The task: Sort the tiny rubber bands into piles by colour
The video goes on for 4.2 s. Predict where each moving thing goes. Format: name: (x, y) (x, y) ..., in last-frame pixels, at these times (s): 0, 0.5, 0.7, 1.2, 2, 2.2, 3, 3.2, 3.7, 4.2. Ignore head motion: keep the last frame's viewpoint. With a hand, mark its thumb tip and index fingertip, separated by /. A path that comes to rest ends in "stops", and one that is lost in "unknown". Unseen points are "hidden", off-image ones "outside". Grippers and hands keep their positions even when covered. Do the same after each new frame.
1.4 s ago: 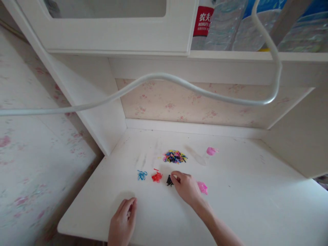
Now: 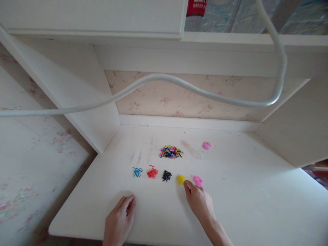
left hand: (134, 202)/(134, 199) (155, 174)/(156, 176) (159, 159)/(159, 161) (160, 155)/(159, 156) (157, 153)/(157, 151) (157, 153)/(158, 151) (158, 153)/(159, 153) (158, 153)/(158, 154) (157, 154)/(157, 156) (162, 153)/(161, 157)
right hand: (187, 185)/(184, 187) (203, 206)/(199, 202) (204, 205)/(199, 203) stops

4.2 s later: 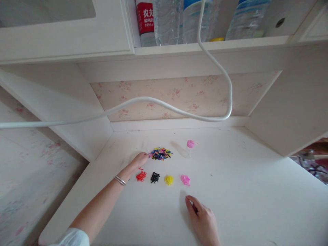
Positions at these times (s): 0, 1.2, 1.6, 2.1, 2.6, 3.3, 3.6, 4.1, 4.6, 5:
pink rubber band: (149, 156) (162, 175) hidden hidden hidden hidden hidden hidden hidden hidden
pink rubber band: hidden hidden hidden hidden hidden hidden (160, 151) (175, 162) (187, 180) hidden
left hand: (150, 155)/(149, 159) (161, 174)/(163, 176) (125, 199)/(126, 197) (124, 200)/(128, 197) (124, 198)/(128, 195) (125, 198)/(129, 196) (125, 199)/(129, 196) (127, 201)/(130, 198) (129, 200)/(131, 199) (131, 196)/(133, 194)
right hand: (189, 201)/(185, 199) (187, 202)/(184, 201) (179, 191)/(179, 193) (162, 153)/(163, 155) (161, 151)/(163, 153) (161, 152)/(162, 153) (161, 150)/(162, 153) (176, 163)/(176, 165) (190, 183)/(188, 180) (196, 188)/(195, 189)

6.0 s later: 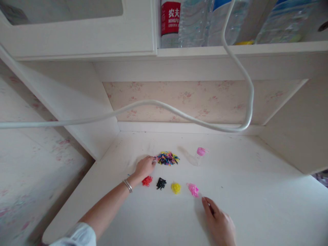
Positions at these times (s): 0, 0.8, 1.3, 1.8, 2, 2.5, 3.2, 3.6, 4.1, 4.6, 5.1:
pink rubber band: hidden (156, 158) (155, 158) (163, 166) (185, 186) (191, 190) hidden hidden hidden hidden hidden
pink rubber band: hidden hidden hidden hidden hidden hidden hidden hidden (169, 161) (176, 163) (190, 177)
left hand: (155, 162)/(155, 161) (157, 158)/(155, 160) (155, 157)/(155, 159) (162, 167)/(163, 169) (184, 186)/(184, 190) (188, 195)/(190, 199) (132, 206)/(134, 204) (135, 209)/(138, 206) (135, 206)/(139, 204) (136, 206)/(139, 205) (137, 207)/(140, 206)
right hand: (204, 201)/(201, 200) (205, 201)/(202, 201) (204, 201)/(201, 200) (204, 201)/(200, 200) (205, 200)/(201, 200) (205, 201)/(201, 201) (202, 194)/(200, 196) (175, 170)/(174, 171) (170, 162)/(170, 164) (177, 163)/(177, 164) (192, 177)/(190, 179)

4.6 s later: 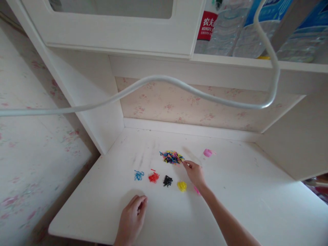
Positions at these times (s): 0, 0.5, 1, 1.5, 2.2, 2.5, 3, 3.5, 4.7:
pink rubber band: (183, 163) (197, 176) (202, 185) hidden hidden hidden hidden hidden hidden
pink rubber band: hidden (177, 165) (177, 165) (177, 165) (177, 164) (182, 166) (198, 185) hidden hidden
left hand: (147, 201)/(149, 200) (148, 202)/(149, 202) (149, 203)/(151, 202) (176, 174)/(176, 176) (179, 165)/(176, 166) (184, 168)/(183, 169) (201, 185)/(199, 189) (156, 189)/(157, 188) (144, 198)/(147, 196)
right hand: (184, 162)/(183, 163) (200, 176)/(196, 178) (205, 186)/(201, 186) (214, 205)/(209, 203) (214, 202)/(208, 201) (214, 202)/(208, 200) (215, 202)/(208, 201) (214, 201)/(209, 201) (185, 164)/(183, 165)

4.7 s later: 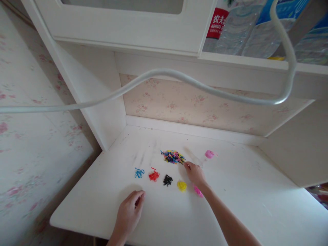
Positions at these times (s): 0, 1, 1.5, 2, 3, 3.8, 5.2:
yellow rubber band: (183, 163) (173, 173) (179, 183) hidden hidden hidden hidden
left hand: (144, 196)/(147, 194) (144, 197)/(147, 197) (145, 198)/(147, 198) (166, 170)/(164, 172) (167, 160)/(165, 161) (166, 159)/(165, 159) (160, 155)/(160, 158)
right hand: (186, 164)/(184, 165) (177, 175)/(175, 178) (182, 182)/(178, 185) (212, 218)/(209, 215) (210, 216)/(205, 213) stops

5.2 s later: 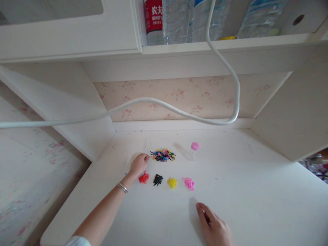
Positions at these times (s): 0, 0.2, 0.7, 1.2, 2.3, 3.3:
yellow rubber band: (150, 157) (150, 156) (150, 156) (151, 156) (152, 155) (173, 175)
left hand: (149, 156)/(149, 159) (148, 156)/(150, 157) (149, 156)/(151, 156) (151, 157)/(151, 158) (150, 156)/(152, 154) (173, 183)/(173, 177)

